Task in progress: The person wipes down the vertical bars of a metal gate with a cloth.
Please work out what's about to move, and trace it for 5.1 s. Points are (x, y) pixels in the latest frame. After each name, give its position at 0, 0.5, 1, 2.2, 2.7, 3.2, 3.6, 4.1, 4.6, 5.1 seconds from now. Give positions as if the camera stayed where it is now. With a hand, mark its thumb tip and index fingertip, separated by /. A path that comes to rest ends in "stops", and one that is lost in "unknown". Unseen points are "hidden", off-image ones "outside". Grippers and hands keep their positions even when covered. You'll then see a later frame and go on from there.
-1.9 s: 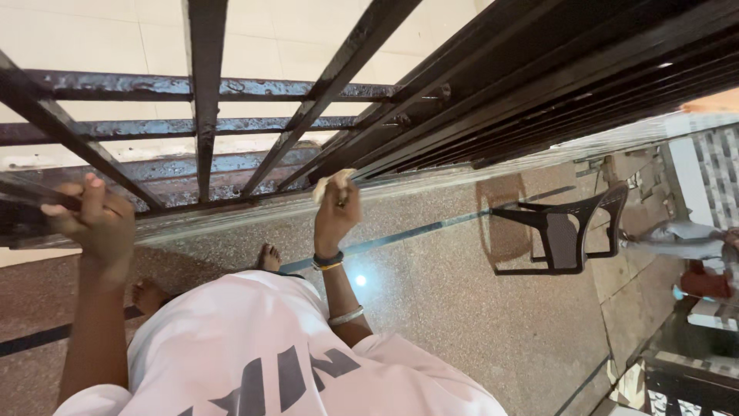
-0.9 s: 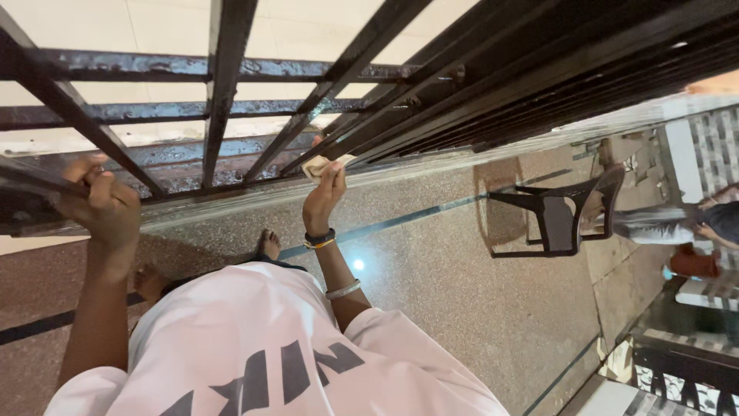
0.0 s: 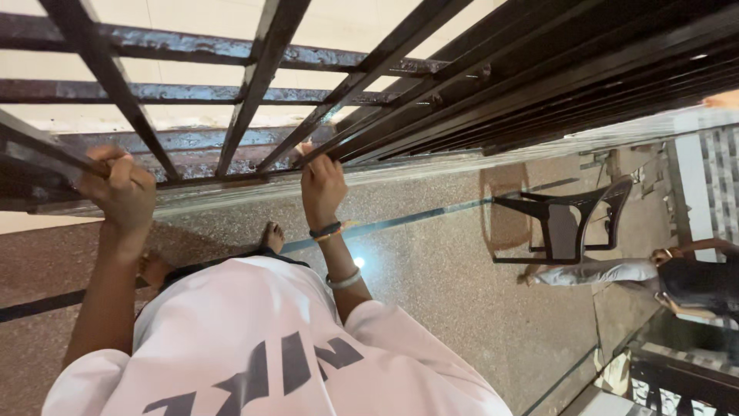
beige cloth: (305, 151) (304, 168) (305, 171) (288, 178) (292, 170) (272, 161) (266, 178) (261, 193) (229, 170) (233, 171)
right hand: (308, 162)/(307, 147) (316, 190)/(310, 150) (322, 196)/(314, 157) (288, 181)/(293, 161) (283, 192)/(267, 156) (271, 182)/(261, 153) (283, 188)/(271, 161) (268, 197)/(266, 184) (231, 181)/(225, 153) (235, 180)/(236, 154)

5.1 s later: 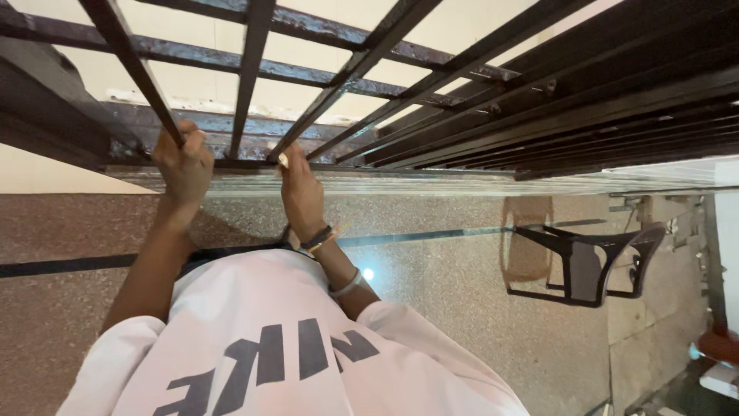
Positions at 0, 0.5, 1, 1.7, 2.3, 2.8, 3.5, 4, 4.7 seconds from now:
beige cloth: (283, 161) (273, 172) (265, 190) (260, 153) (234, 171) (220, 147) (222, 179) (194, 140) (208, 126)
left hand: (194, 129)/(200, 133) (191, 133)/(197, 137) (195, 135)/(200, 138) (218, 133)/(224, 137) (228, 145)/(221, 139) (184, 133)/(200, 95) (212, 161)/(192, 127) (193, 140)/(191, 100) (205, 128)/(241, 104)
right hand: (284, 169)/(288, 145) (278, 187)/(282, 155) (275, 200)/(272, 169) (264, 166)/(266, 149) (245, 182)/(244, 166) (230, 165)/(225, 144) (232, 190)/(229, 168) (205, 159)/(199, 132) (213, 137)/(215, 120)

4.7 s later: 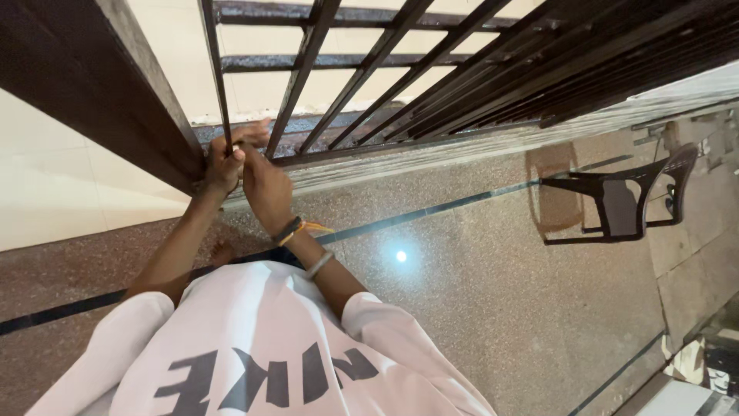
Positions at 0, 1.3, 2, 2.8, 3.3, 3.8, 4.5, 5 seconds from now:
beige cloth: (238, 154) (207, 147) (218, 158) (257, 145) (278, 130) (255, 172) (277, 181) (340, 119)
left hand: (238, 157)/(262, 126) (176, 195)/(205, 143) (181, 154)/(205, 119) (176, 147)/(210, 121) (180, 143)/(219, 133) (185, 147)/(223, 139) (180, 144)/(221, 141) (193, 145)/(225, 146)
right hand: (245, 162)/(243, 146) (195, 149)/(172, 150) (212, 165)/(198, 156) (255, 148)/(260, 147) (278, 122)/(285, 117) (259, 172)/(253, 152) (281, 185)/(282, 174) (329, 112)/(338, 108)

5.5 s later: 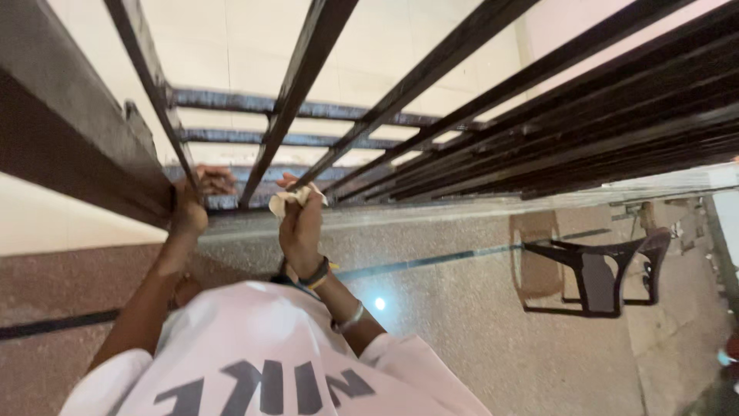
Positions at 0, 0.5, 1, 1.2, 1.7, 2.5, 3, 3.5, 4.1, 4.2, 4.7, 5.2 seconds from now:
beige cloth: (292, 200) (293, 194) (385, 176) (379, 158) (321, 193) (331, 207) (382, 178) (330, 211) (342, 203) (347, 206) (399, 181) (425, 181)
left hand: (189, 173)/(225, 173) (194, 172)/(225, 180) (191, 176)/(221, 179) (189, 173)/(222, 178) (181, 174)/(215, 178) (170, 177)/(198, 177) (157, 179)/(190, 183) (147, 188)/(181, 189) (164, 184)/(193, 186) (169, 181)/(197, 182) (193, 182)/(219, 186) (152, 184)/(183, 188)
right hand: (294, 195)/(292, 182) (295, 186)/(295, 178) (382, 176)/(391, 167) (394, 161)/(378, 139) (314, 192)/(309, 190) (329, 211)/(328, 200) (404, 176)/(386, 160) (327, 206)/(321, 206) (338, 199)/(332, 199) (339, 206)/(334, 202) (398, 184)/(391, 185) (440, 183)/(442, 173)

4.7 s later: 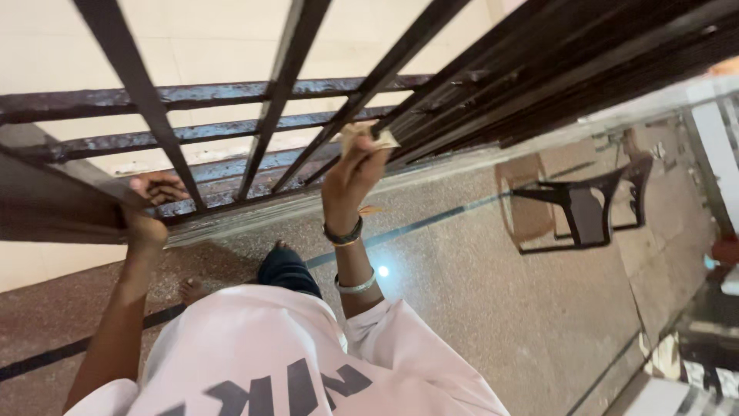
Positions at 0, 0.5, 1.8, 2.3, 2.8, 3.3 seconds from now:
beige cloth: (365, 138) (393, 131) (338, 208) (314, 183) (307, 167) (270, 177)
left hand: (136, 182)/(170, 182) (92, 192)/(131, 191) (83, 197)/(127, 197) (88, 198)/(132, 204) (93, 197)/(128, 196) (94, 190)/(136, 190)
right hand: (365, 141)/(358, 145) (410, 129)/(411, 118) (330, 208)/(331, 194) (307, 176)/(306, 162) (292, 150)/(334, 137) (251, 169)/(299, 154)

